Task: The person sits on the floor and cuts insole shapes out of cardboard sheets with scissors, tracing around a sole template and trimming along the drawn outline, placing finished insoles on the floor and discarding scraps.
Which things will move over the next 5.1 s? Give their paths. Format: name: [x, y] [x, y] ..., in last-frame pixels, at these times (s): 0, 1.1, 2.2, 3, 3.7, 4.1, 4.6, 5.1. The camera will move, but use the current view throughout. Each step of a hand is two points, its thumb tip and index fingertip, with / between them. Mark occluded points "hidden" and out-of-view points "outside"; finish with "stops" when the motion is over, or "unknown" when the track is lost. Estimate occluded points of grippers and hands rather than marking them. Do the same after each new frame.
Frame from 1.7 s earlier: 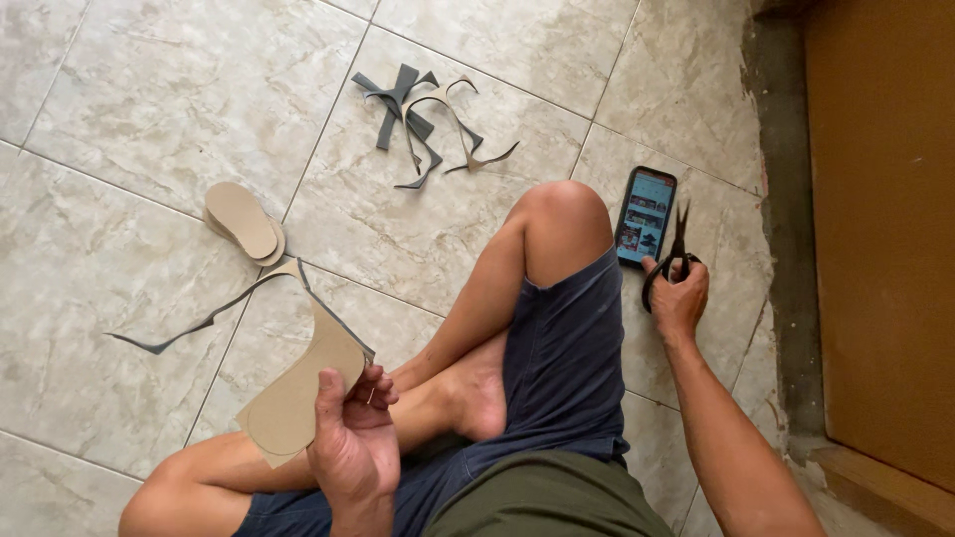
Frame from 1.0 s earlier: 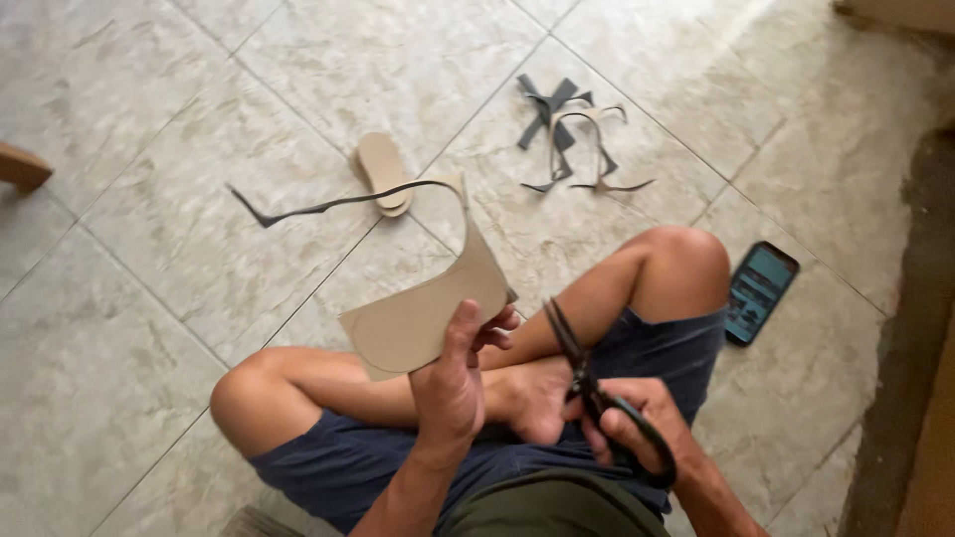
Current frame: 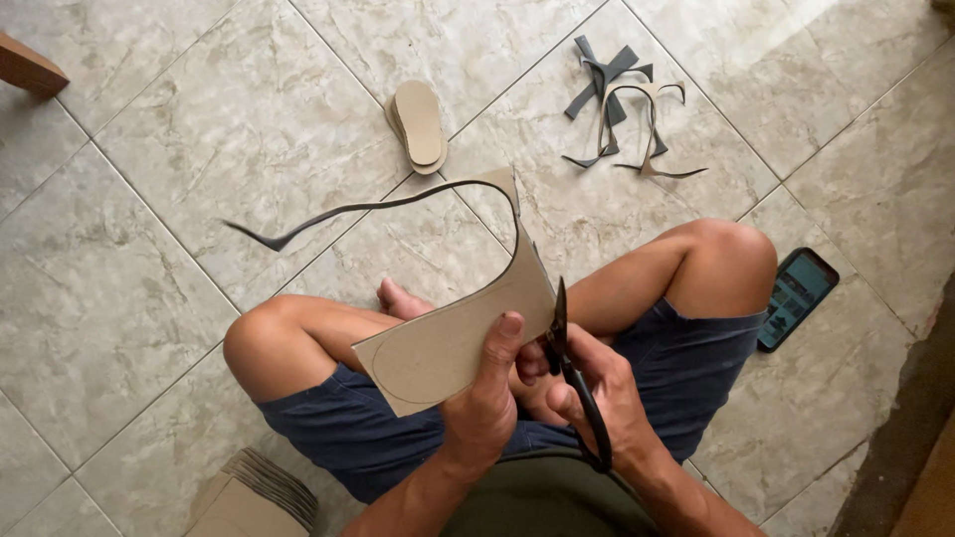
black scissors: [564, 358] [563, 363] [553, 383] [566, 387] [586, 411] [598, 428] [584, 404] [576, 402]
tan cardboard insole piece: [452, 343] [443, 336] [429, 309] [463, 307] [489, 340] [512, 362] [512, 378] [514, 407]
left hand: [514, 321]/[431, 266] [506, 327]/[506, 355] [479, 344]/[461, 372] [473, 325]/[473, 358] [482, 332]/[497, 347] [490, 343]/[506, 338] [491, 350]/[513, 338] [499, 369]/[522, 369]
right hand: [553, 396]/[530, 349] [566, 411]/[536, 362] [562, 444]/[538, 400] [550, 427]/[557, 415] [553, 422]/[556, 410] [549, 427]/[547, 401] [548, 413]/[547, 399] [550, 418]/[540, 390]

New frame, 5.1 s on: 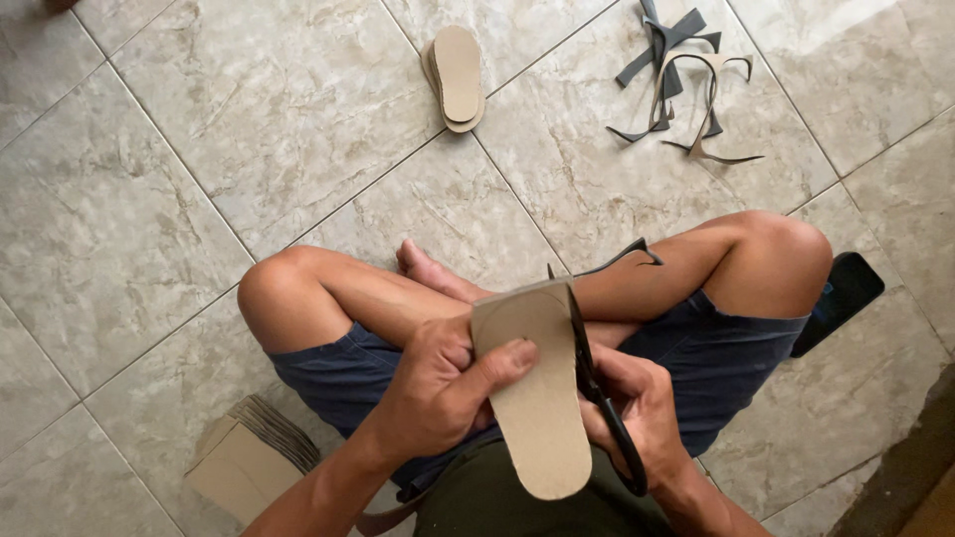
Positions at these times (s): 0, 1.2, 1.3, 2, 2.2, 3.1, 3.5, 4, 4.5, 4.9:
black scissors: [592, 388] [583, 351] [579, 356] [586, 370] [581, 374] [577, 385] [578, 391] [597, 384] [596, 304] [612, 287]
tan cardboard insole piece: [534, 388] [480, 337] [468, 326] [467, 339] [451, 326] [455, 333] [450, 325] [451, 324] [559, 305] [533, 284]
long thin cardboard offcut: hidden hidden hidden hidden hidden hidden [546, 283] [539, 214] stops
left hand: [523, 348]/[545, 350] [550, 363]/[535, 296] [510, 325]/[491, 279] [501, 329]/[514, 315] [490, 318]/[497, 335] [494, 346]/[493, 360] [481, 343]/[493, 325] [478, 349]/[505, 329] [553, 331]/[547, 274] [521, 306]/[525, 281]
right hand: [564, 401]/[556, 371] [564, 396]/[554, 365] [566, 401]/[548, 365] [588, 415]/[557, 371] [572, 416]/[554, 384] [587, 439]/[553, 391] [575, 453]/[570, 411] [581, 424]/[597, 416] [595, 321]/[555, 343] [602, 298]/[574, 314]

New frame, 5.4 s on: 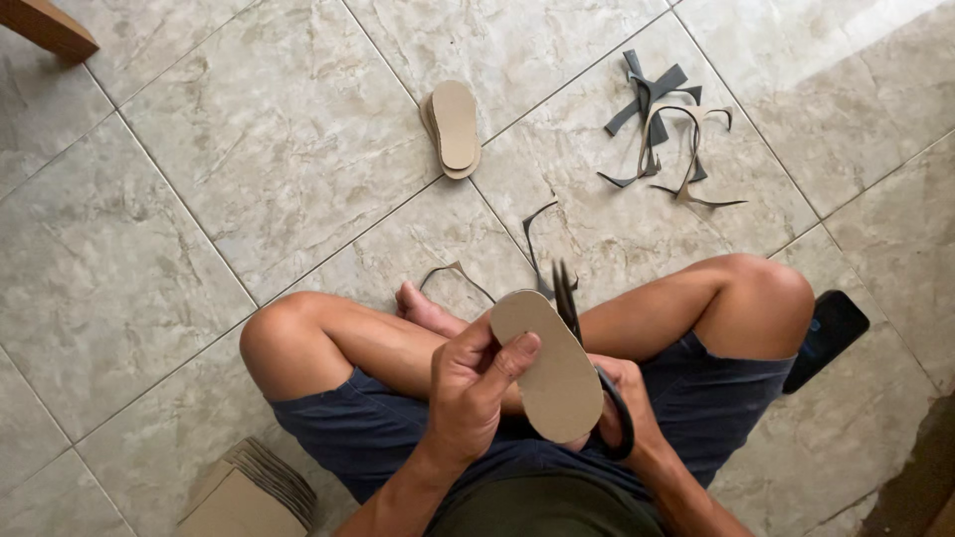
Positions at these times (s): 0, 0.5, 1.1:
black scissors: [585, 355] [590, 386] [621, 353]
tan cardboard insole piece: [546, 365] [538, 395] [482, 268]
left hand: [531, 341]/[542, 316] [532, 356]/[543, 354] [475, 233]/[484, 218]
right hand: [565, 382]/[559, 372] [575, 400]/[586, 370] [601, 371]/[605, 377]

